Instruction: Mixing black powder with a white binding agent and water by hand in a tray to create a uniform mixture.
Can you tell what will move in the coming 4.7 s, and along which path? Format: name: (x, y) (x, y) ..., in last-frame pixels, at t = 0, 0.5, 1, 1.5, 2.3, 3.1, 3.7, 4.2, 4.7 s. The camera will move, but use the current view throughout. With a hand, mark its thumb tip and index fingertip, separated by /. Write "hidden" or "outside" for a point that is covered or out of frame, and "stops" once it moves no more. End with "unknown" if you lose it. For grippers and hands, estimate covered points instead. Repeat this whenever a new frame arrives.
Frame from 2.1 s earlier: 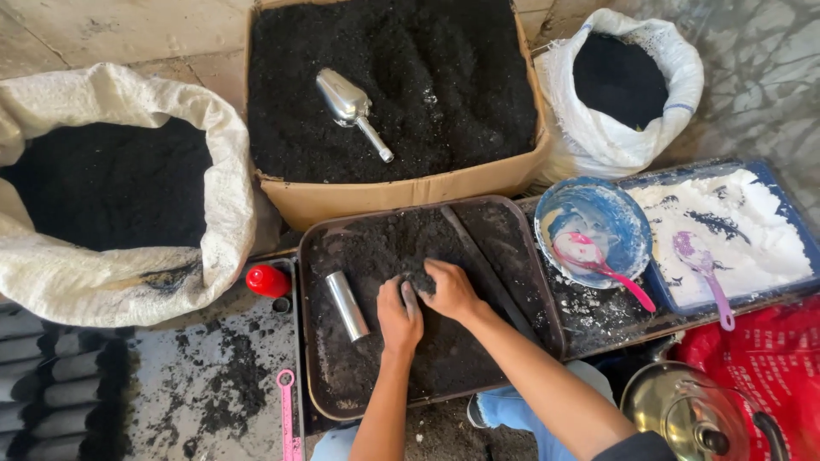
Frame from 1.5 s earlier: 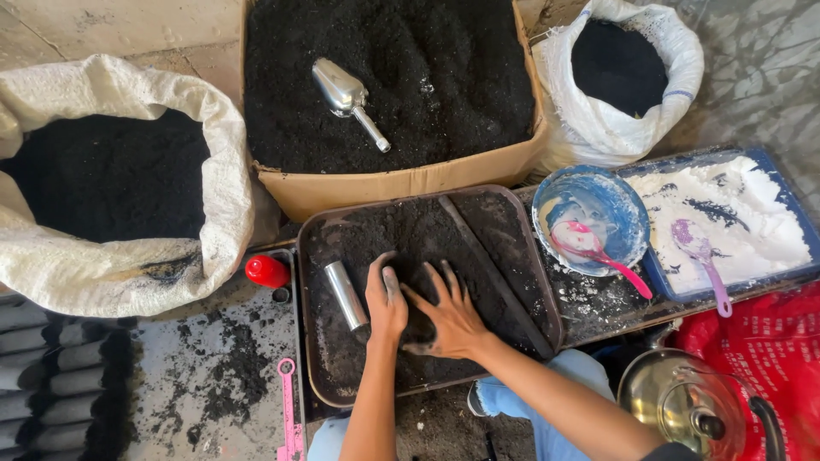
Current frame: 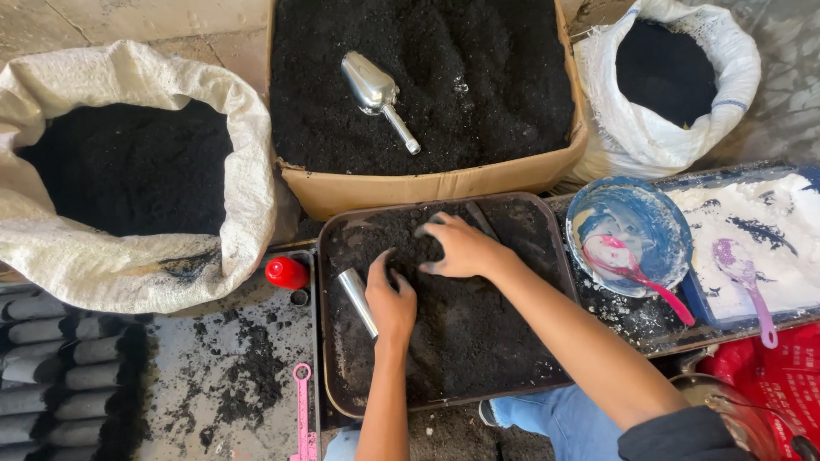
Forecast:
black powder mixture: (418, 262) (418, 268) (436, 274) (424, 266) (451, 277) (444, 266) (408, 258) (423, 272) (422, 271)
left hand: (390, 269)/(390, 249) (394, 272)/(395, 251) (396, 270)/(395, 251) (402, 269)/(400, 251) (448, 288)/(448, 258) (420, 269)/(421, 256) (398, 265)/(385, 246) (394, 266)/(398, 248) (385, 265)/(395, 248)
right hand: (416, 273)/(422, 234) (429, 291)/(429, 278) (459, 291)/(453, 272) (429, 275)/(429, 262) (459, 312)/(454, 282) (456, 272)/(453, 251) (394, 260)/(384, 222) (432, 300)/(430, 281) (437, 303)/(430, 279)

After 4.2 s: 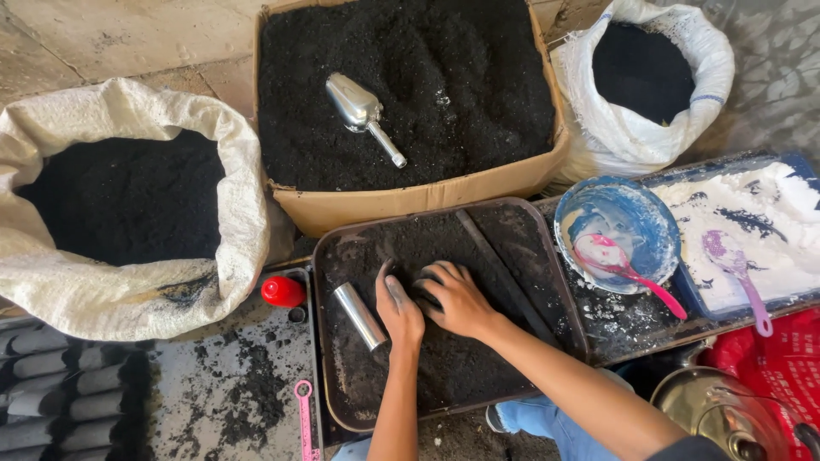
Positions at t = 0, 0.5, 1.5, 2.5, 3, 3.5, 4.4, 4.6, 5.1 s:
black powder mixture: (415, 282) (415, 281) (421, 284) (446, 281) (445, 276) (442, 280) (435, 281) (448, 288) (434, 285)
left hand: (385, 278)/(389, 260) (376, 278)/(386, 260) (386, 278)/(399, 263) (424, 277)/(418, 262) (450, 288)/(436, 260) (428, 290)/(429, 274) (407, 278)/(410, 263) (418, 280)/(417, 264) (425, 287)/(416, 268)
right hand: (427, 309)/(424, 291) (433, 311)/(425, 288) (427, 312)/(418, 259) (469, 287)/(464, 268) (456, 273)/(454, 256) (450, 275)/(448, 266) (448, 281)/(449, 262) (472, 291)/(466, 282) (452, 300)/(443, 286)

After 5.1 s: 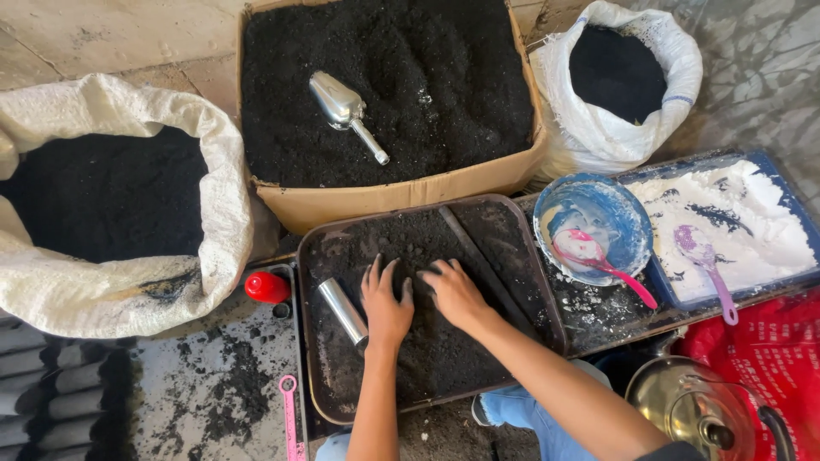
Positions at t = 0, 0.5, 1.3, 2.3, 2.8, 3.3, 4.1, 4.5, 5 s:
black powder mixture: (415, 279) (425, 279) (402, 273) (428, 284) (430, 278) (432, 280) (410, 270) (391, 266) (391, 270)
left hand: (406, 281)/(397, 262) (400, 283)/(405, 266) (384, 274)/(378, 255) (421, 292)/(415, 274) (410, 279)/(415, 268) (425, 288)/(423, 268) (403, 278)/(399, 261) (384, 274)/(367, 256) (382, 274)/(370, 255)
right hand: (433, 294)/(424, 280) (448, 282)/(444, 270) (415, 278)/(411, 280) (438, 303)/(441, 280) (445, 279)/(448, 262) (437, 287)/(444, 266) (418, 263)/(423, 245) (386, 248)/(388, 225) (398, 276)/(387, 248)

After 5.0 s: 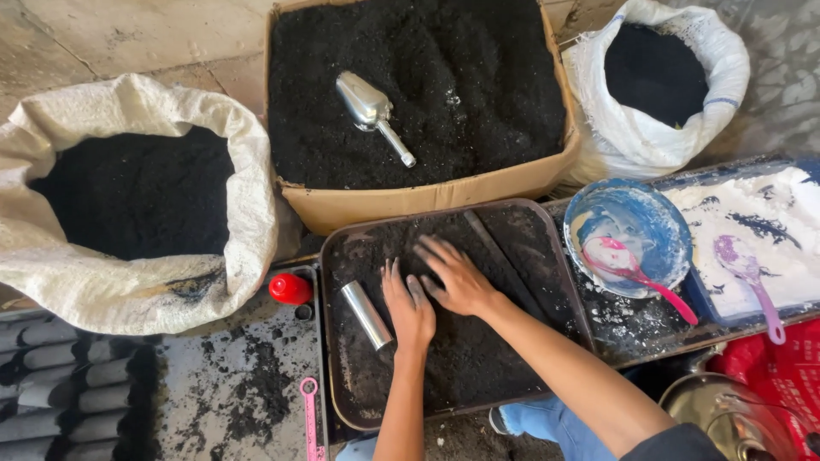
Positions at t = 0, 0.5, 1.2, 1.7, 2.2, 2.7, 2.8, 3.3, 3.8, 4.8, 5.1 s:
black powder mixture: (418, 274) (411, 269) (420, 282) (441, 282) (436, 283) (421, 285) (420, 285) (441, 295) (429, 287) stops
left hand: (409, 278)/(397, 258) (404, 277)/(394, 258) (392, 278)/(396, 260) (414, 279)/(427, 262) (403, 282)/(423, 260) (387, 285)/(397, 261) (384, 284)/(396, 262) (392, 284)/(410, 264) (391, 283)/(412, 263) stops
right hand: (425, 280)/(415, 251) (421, 278)/(403, 251) (441, 304)/(432, 284) (450, 295)/(446, 270) (434, 300)/(430, 261) (428, 303)/(420, 282) (435, 297)/(427, 283) (462, 324)/(452, 297) (439, 304)/(427, 282) (437, 303)/(430, 283) (447, 308)/(437, 277)

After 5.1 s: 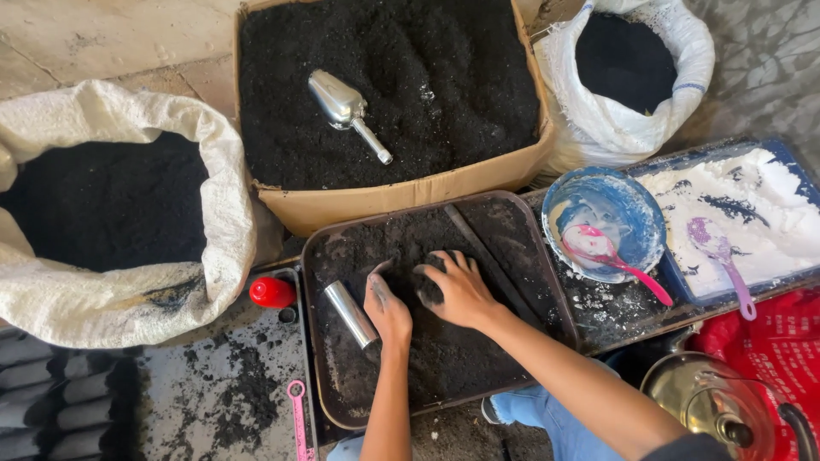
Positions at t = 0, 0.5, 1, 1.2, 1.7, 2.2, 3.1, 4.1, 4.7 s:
black powder mixture: (413, 282) (400, 280) (418, 293) (424, 303) (417, 284) (425, 286) (410, 290) (432, 288) (430, 294)
left hand: (367, 277)/(389, 261) (368, 280)/(375, 262) (375, 301)/(358, 285) (379, 310)/(356, 296) (407, 303)/(398, 288) (403, 297)/(393, 279) (378, 294)/(386, 270) (416, 291)/(407, 265) (405, 287)/(416, 269)
right hand: (431, 303)/(420, 273) (413, 302)/(394, 268) (447, 319)/(420, 284) (440, 342)/(431, 300) (425, 295)/(414, 270) (429, 291)/(433, 258) (425, 321)/(418, 299) (434, 326)/(439, 260) (434, 306)/(431, 289)

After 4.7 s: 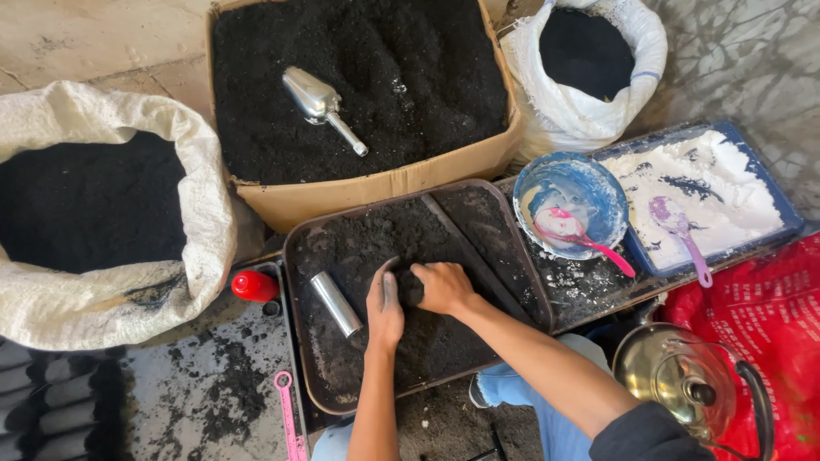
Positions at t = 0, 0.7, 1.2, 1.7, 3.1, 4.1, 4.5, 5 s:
black powder mixture: (409, 282) (420, 274) (426, 274) (419, 271) (410, 274) (419, 273) (418, 282) (391, 285)
left hand: (383, 274)/(394, 258) (406, 283)/(402, 264) (440, 296)/(423, 278) (418, 274)/(406, 284) (378, 280)/(381, 256) (422, 284)/(408, 268) (402, 292)/(398, 268) (362, 280)/(362, 251)
right hand: (414, 294)/(410, 278) (427, 245)/(440, 241) (431, 259)/(437, 245) (436, 267)/(441, 245) (417, 286)/(419, 254) (423, 270)/(421, 263) (429, 285)/(427, 274) (397, 307)/(390, 266)

